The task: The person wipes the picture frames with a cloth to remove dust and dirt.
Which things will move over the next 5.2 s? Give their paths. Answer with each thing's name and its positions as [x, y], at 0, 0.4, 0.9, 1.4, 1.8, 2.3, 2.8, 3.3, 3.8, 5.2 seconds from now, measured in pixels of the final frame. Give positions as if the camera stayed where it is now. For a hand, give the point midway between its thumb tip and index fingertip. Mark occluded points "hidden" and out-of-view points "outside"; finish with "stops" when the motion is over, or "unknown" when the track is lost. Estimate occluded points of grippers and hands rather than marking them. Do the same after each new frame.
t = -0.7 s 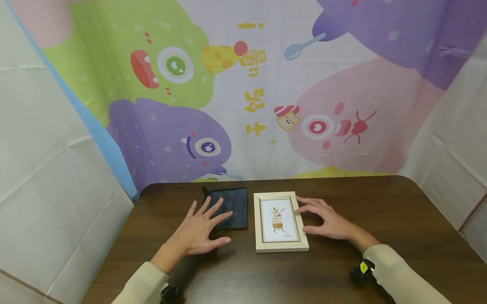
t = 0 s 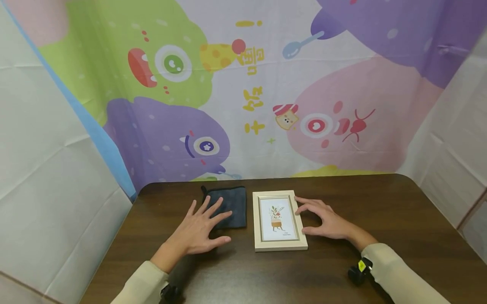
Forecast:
dark gray cleaning cloth: [227, 207] [227, 207] [227, 207] [227, 207] [227, 207] [227, 206] [228, 204] [228, 204] [229, 199] [233, 179]
left hand: [229, 221] [228, 221] [228, 219] [227, 213] [228, 214] [226, 214] [224, 209] [224, 207] [220, 196] [224, 173]

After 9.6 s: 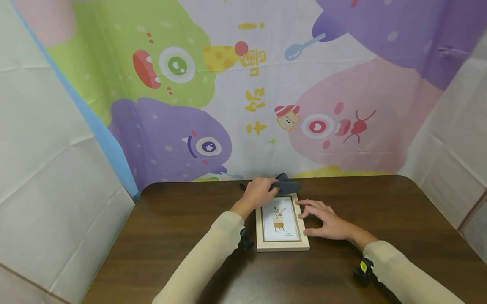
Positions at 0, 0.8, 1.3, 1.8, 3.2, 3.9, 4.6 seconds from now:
dark gray cleaning cloth: [282, 185] [292, 185] [285, 186] [275, 186] [278, 187] [290, 185] [293, 187]
left hand: [276, 185] [284, 184] [275, 186] [265, 187] [269, 185] [283, 183] [284, 185]

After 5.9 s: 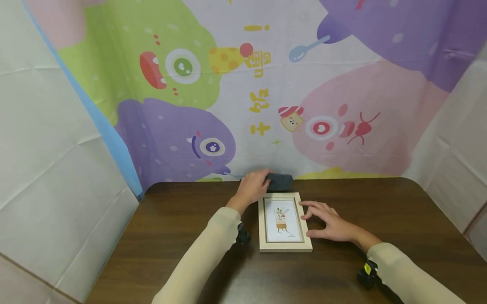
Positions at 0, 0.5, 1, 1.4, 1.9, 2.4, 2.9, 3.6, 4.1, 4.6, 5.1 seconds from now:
dark gray cleaning cloth: [276, 182] [277, 184] [280, 184] [284, 184] [297, 184] [298, 185] [293, 185] [277, 184] [281, 184] [291, 184] [301, 185]
left hand: [268, 176] [269, 179] [271, 178] [276, 178] [287, 178] [289, 179] [284, 179] [269, 179] [273, 179] [282, 180] [292, 180]

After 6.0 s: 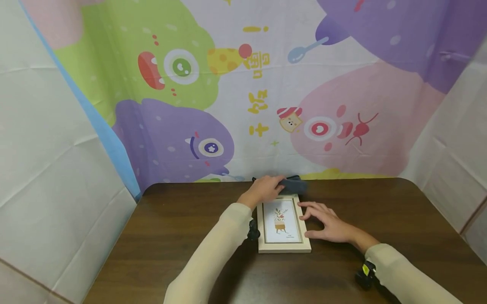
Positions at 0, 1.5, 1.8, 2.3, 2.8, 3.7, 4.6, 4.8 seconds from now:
dark gray cleaning cloth: [291, 185] [267, 178] [265, 179] [258, 182] [263, 191] [279, 192] [299, 192] [298, 192]
left hand: [282, 182] [259, 170] [257, 170] [251, 174] [255, 185] [272, 186] [290, 185] [289, 185]

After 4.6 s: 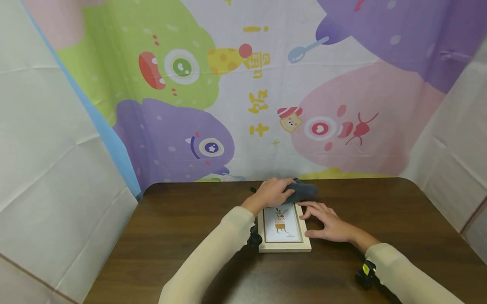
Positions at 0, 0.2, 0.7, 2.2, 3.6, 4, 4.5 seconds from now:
dark gray cleaning cloth: [299, 192] [298, 192] [287, 192] [297, 192] [282, 192] [274, 190] [259, 180]
left hand: [290, 185] [289, 185] [279, 184] [289, 186] [273, 187] [265, 183] [252, 169]

